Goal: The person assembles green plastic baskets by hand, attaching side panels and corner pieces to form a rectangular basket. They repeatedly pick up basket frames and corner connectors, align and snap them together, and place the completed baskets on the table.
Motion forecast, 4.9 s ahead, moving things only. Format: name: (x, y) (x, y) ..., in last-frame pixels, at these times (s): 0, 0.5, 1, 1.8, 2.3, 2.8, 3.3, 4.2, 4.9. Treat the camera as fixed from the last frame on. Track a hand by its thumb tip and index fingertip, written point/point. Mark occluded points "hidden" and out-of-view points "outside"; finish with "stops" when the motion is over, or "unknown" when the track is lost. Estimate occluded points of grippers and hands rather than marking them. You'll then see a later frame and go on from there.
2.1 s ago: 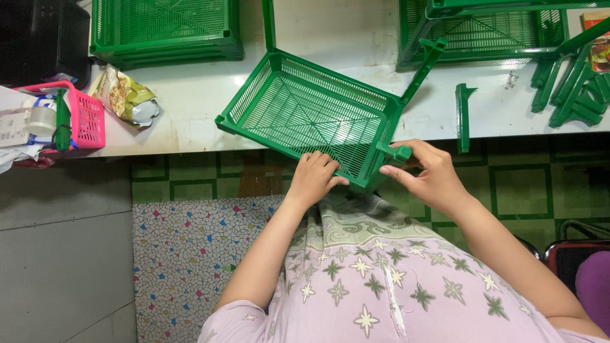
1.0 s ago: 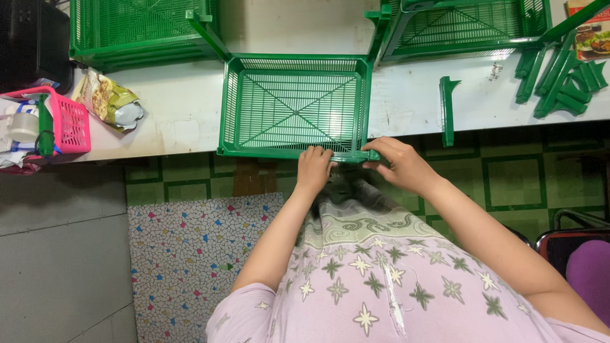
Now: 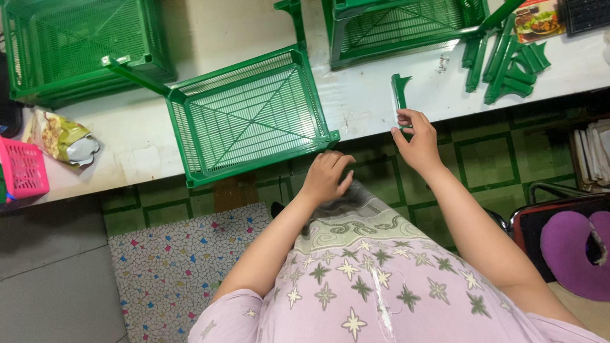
green plastic basket with corner posts: (250, 119) (250, 119) (250, 119) (250, 119) (250, 119) (250, 119) (250, 119) (301, 105) (270, 104)
green plastic corner post: (400, 103) (408, 102) (413, 101) (371, 78) (271, 100) (249, 145) (238, 178) (254, 163) (246, 163)
left hand: (350, 172)/(352, 159) (377, 170)/(375, 139) (389, 167)/(382, 137) (378, 137)/(371, 103) (306, 141)/(300, 113) (266, 167)/(261, 145) (249, 181)/(250, 167) (237, 147)/(240, 142) (209, 133)/(212, 130)
right hand: (393, 128)/(399, 111) (400, 132)/(411, 113) (408, 132)/(417, 113) (370, 139)/(400, 99) (309, 159)/(311, 117) (280, 154)/(259, 122) (272, 170)/(253, 157) (289, 162)/(286, 143) (287, 162)/(281, 139)

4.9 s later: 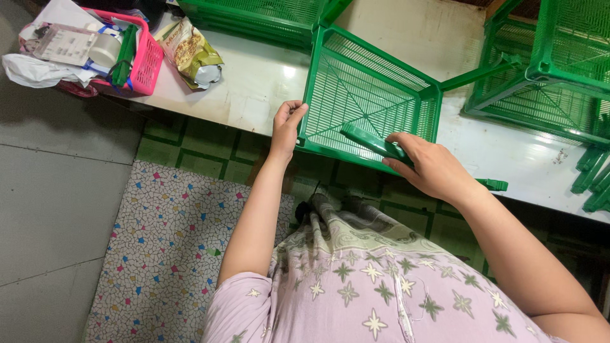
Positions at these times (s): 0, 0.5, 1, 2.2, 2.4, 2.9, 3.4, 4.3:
green plastic basket with corner posts: (369, 107) (353, 88) (360, 71) (380, 62) (379, 61) (387, 64) (369, 70) (381, 68)
green plastic corner post: (381, 147) (394, 145) (407, 155) (428, 159) (422, 160) (418, 168) (418, 159) (420, 168)
left hand: (304, 105)/(305, 104) (306, 93)/(312, 74) (346, 96)/(349, 75) (362, 93)/(389, 55) (359, 95)/(389, 56) (363, 107)/(400, 60) (364, 120)/(406, 63) (360, 146)/(407, 70)
right hand: (386, 163)/(389, 141) (399, 165)/(402, 138) (416, 176)/(412, 142) (438, 174)/(418, 141) (435, 185)/(412, 139) (433, 196)/(415, 146) (433, 179)/(414, 140) (434, 189)/(406, 146)

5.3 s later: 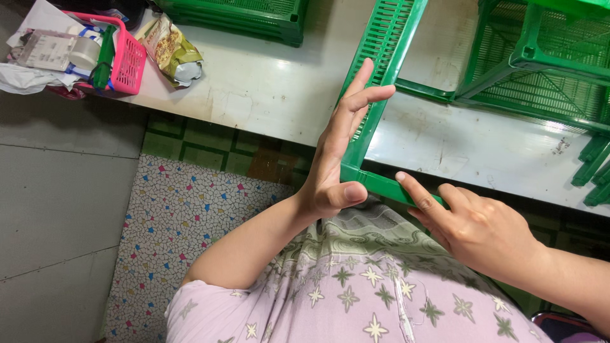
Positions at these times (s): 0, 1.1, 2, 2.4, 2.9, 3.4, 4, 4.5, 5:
green plastic basket with corner posts: (376, 76) (350, 80) (365, 75) (349, 72) (345, 73) (342, 74) (333, 76) (325, 82) (314, 91)
green plastic corner post: (410, 194) (422, 189) (426, 188) (426, 188) (429, 188) (428, 182) (414, 170) (402, 163) (354, 154)
left hand: (358, 188)/(387, 85) (365, 224)/(398, 124) (370, 117)/(392, 82) (368, 168)/(405, 73) unknown
right hand: (418, 221)/(399, 174) (426, 211)/(394, 166) (415, 214)/(426, 179) (407, 207)/(434, 186) (402, 204)/(432, 183) (402, 198)/(430, 176) (385, 175)/(417, 163) (376, 163)/(402, 126) (456, 124)/(458, 110)

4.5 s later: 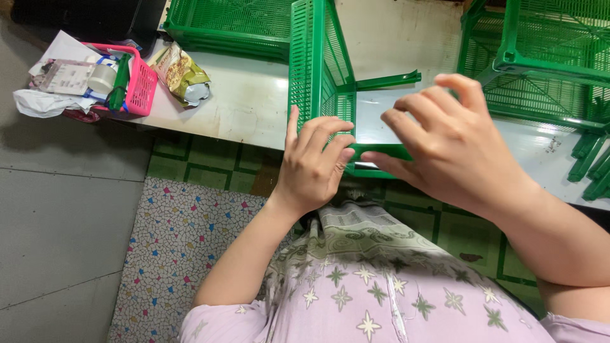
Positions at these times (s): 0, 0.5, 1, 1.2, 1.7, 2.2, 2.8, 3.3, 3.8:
green plastic basket with corner posts: (322, 86) (310, 93) (301, 103) (300, 104) (312, 114) (336, 130) (369, 126) (374, 125) (396, 106)
green plastic corner post: (396, 154) (352, 150) (301, 152) (288, 152) (261, 148) (260, 161) (287, 152) (291, 153) (311, 138)
left hand: (350, 151)/(349, 143) (297, 142)/(300, 139) (258, 143)/(266, 140) (250, 143)/(256, 143) (237, 144)/(244, 147) (252, 163)/(262, 162) (279, 155)/(285, 151) (287, 151)/(296, 152) (279, 139)/(281, 132)
right hand: (372, 156)/(393, 120) (445, 124)/(445, 112) (408, 168)/(409, 153) (408, 171)/(407, 167) (427, 176)/(432, 179) (444, 182)/(456, 181) (456, 177)/(473, 178) (455, 176)/(473, 169) (406, 157)/(417, 138)

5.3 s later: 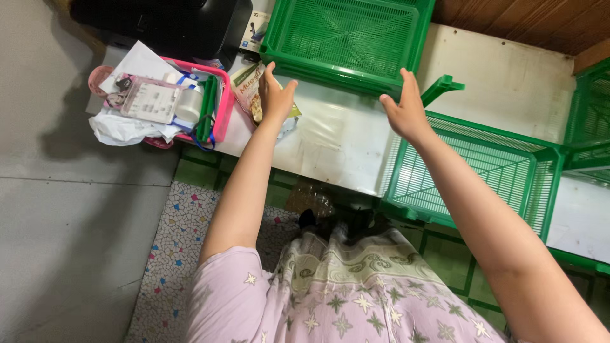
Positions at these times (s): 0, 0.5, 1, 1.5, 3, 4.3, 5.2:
green plastic basket tray: (348, 30) (348, 30) outside outside (511, 152) (520, 194) (501, 181)
left hand: (294, 83)/(272, 63) (292, 39)/(268, 17) (289, 37)/(272, 16) (283, 28)/(269, 4) (318, 147)/(318, 132) (379, 164)/(377, 153) (373, 164)/(371, 152)
right hand: (384, 97)/(405, 69) (417, 65)/(445, 41) (421, 69)/(442, 42) (430, 60)/(447, 34) (588, 227)/(609, 200) (572, 238)/(594, 219) (559, 239)/(576, 218)

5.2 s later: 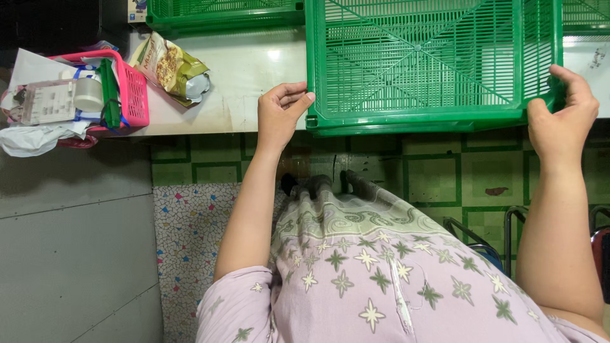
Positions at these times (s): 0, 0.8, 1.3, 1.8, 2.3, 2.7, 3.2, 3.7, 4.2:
green plastic basket with corner posts: (396, 81) (396, 81) (402, 85) (400, 82) (376, 72) (347, 59) (345, 26) outside outside
green plastic corner post: hidden hidden hidden hidden (323, 112) (346, 96) (400, 73) (447, 70) (427, 88)
green plastic basket tray: (427, 50) (429, 51) (431, 52) (437, 49) (444, 41) (459, 38) (491, 11) outside outside
left hand: (311, 94)/(308, 84) (305, 135)/(306, 107) (326, 142)/(327, 124) (319, 139)/(324, 121) (311, 130)/(314, 110) (306, 118)/(331, 89) (352, 89)/(394, 51) (417, 86)/(469, 36) (528, 95)/(511, 65)
right hand: (540, 100)/(553, 70) (388, 137)/(388, 104) (371, 137)/(358, 121) (382, 131)/(365, 116) (401, 116)/(389, 100) (442, 105)/(446, 88) (480, 100)/(501, 86) (508, 97)/(529, 74) (590, 62)/(537, 42)

